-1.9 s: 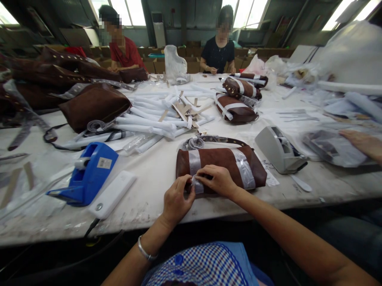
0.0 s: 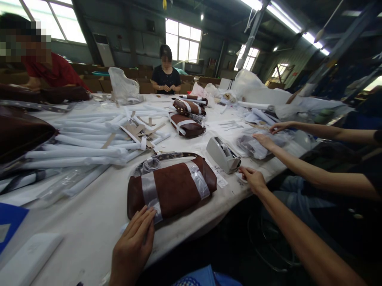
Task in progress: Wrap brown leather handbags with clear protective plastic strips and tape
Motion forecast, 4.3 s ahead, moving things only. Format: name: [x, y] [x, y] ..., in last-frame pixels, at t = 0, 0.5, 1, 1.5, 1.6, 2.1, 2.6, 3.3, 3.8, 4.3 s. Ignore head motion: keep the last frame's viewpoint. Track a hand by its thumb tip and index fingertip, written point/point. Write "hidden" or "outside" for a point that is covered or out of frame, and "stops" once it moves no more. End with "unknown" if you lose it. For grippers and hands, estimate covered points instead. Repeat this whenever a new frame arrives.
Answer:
brown leather handbag: [171, 188] [171, 188] [171, 188] [171, 188] [171, 188] [171, 188] [171, 188] [178, 186] [173, 209] [181, 120]
clear plastic strip: [151, 194] [151, 194] [151, 194] [151, 194] [151, 194] [151, 194] [151, 194] [151, 195] [131, 226] [151, 93]
piece of clear tape: [239, 170] [243, 180] [159, 225] [149, 214] [150, 212] [155, 209] hidden hidden hidden hidden
left hand: [152, 224]/[157, 210] [152, 225]/[157, 211] [150, 224]/[155, 212] [147, 222]/[150, 209] [147, 223]/[148, 207] [148, 224]/[152, 210] [139, 209]/[143, 189] [139, 192]/[124, 186] [125, 192]/[125, 189] [66, 188]/[85, 179]
right hand: [240, 168]/[239, 172] [253, 181]/[244, 181] [162, 229]/[165, 225] [153, 218]/[156, 215] [153, 210]/[156, 208] [150, 198]/[157, 182] [178, 183]/[172, 172] [205, 171]/[208, 162] [216, 184]/[207, 176] [208, 117]/[204, 119]

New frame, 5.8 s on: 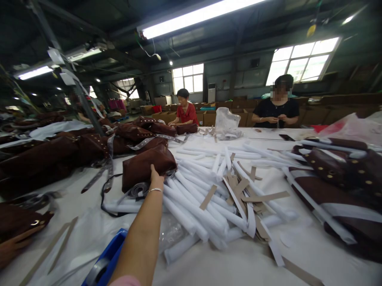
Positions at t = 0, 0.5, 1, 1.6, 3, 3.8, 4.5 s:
brown leather handbag: [148, 167] [176, 152] hidden hidden outside outside outside
left hand: [154, 164]/[158, 164] [162, 160]/[168, 158] outside unknown

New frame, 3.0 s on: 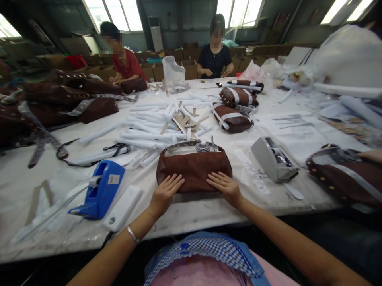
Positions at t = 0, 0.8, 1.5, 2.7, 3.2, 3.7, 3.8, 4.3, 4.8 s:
brown leather handbag: [194, 169] [194, 168] [194, 167] [193, 167] [193, 166] [190, 151] [189, 162] [206, 179] [204, 180]
left hand: [174, 189]/[185, 180] [191, 190]/[198, 175] [192, 173]/[192, 160] [178, 175]/[177, 162] [178, 177]/[189, 167] unknown
right hand: [220, 184]/[207, 181] [198, 177]/[196, 161] [198, 176]/[195, 160] [198, 175]/[192, 166] [235, 171]/[220, 174] [207, 162]/[203, 147] [190, 173]/[189, 152] [207, 198]/[197, 178] [224, 193]/[212, 189]

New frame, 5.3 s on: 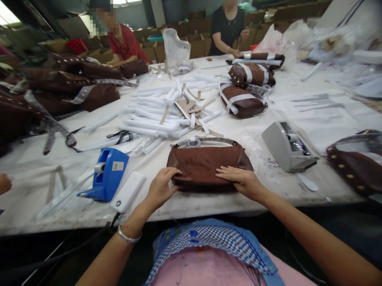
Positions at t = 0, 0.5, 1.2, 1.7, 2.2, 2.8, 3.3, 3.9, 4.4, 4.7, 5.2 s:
white foam tube: hidden hidden hidden hidden hidden hidden hidden [141, 124] [189, 141] [228, 210] [216, 188]
left hand: [178, 183]/[181, 174] [175, 182]/[182, 182] [200, 176]/[202, 162] [201, 178]/[202, 163] [192, 180]/[183, 163] [191, 181]/[184, 164] [213, 190]/[213, 170] [212, 193]/[211, 172] [200, 180]/[211, 169] [196, 178]/[212, 170] [205, 189]/[213, 173]
right hand: [235, 180]/[217, 174] [231, 183]/[216, 181] [229, 182]/[224, 166] [211, 178]/[212, 158] [201, 179]/[198, 161] [208, 173]/[198, 163] [220, 164]/[214, 155] [152, 137]/[150, 131] [245, 162]/[239, 151] [278, 204]/[273, 193] [251, 186]/[246, 179]

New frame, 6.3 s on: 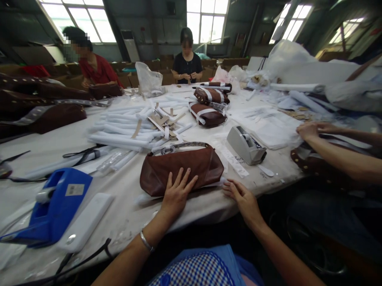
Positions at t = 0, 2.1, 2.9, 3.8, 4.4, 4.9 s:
brown leather handbag: [181, 171] [164, 158] [159, 155] [171, 162] [180, 175] [178, 175]
white foam tube: [194, 191] [180, 161] [174, 157] [189, 169] [157, 203] [157, 203]
clear plastic strip: [235, 163] [211, 208] [212, 181] [209, 194] [208, 202] [208, 201]
left hand: [183, 188]/[197, 177] [161, 175]/[162, 156] [159, 172]/[155, 154] [166, 181]/[175, 164] [188, 190]/[195, 179] [188, 189]/[195, 179]
right hand: [229, 184]/[226, 180] [209, 211]/[207, 193] [206, 177]/[207, 164] unknown

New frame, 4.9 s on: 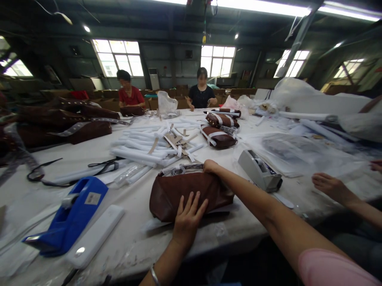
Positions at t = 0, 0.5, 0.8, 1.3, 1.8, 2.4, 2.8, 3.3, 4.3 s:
clear plastic strip: [220, 230] [207, 166] [210, 168] [214, 189] [218, 193] [214, 198] [212, 190] [216, 181] [212, 187]
left hand: [200, 211]/[208, 201] [200, 211]/[208, 201] [199, 211]/[208, 201] [199, 212]/[208, 201] [200, 216]/[213, 205] [202, 217]/[215, 207] [201, 216]/[212, 205] [201, 216]/[212, 204] [203, 217]/[215, 205]
right hand: [201, 170]/[203, 168] [208, 164]/[208, 164] [213, 167]/[215, 166] [223, 206]/[216, 197] [235, 209]/[224, 208] [234, 229]/[225, 212] [217, 212]/[212, 205] [222, 184]/[217, 183] [222, 205]/[217, 206]

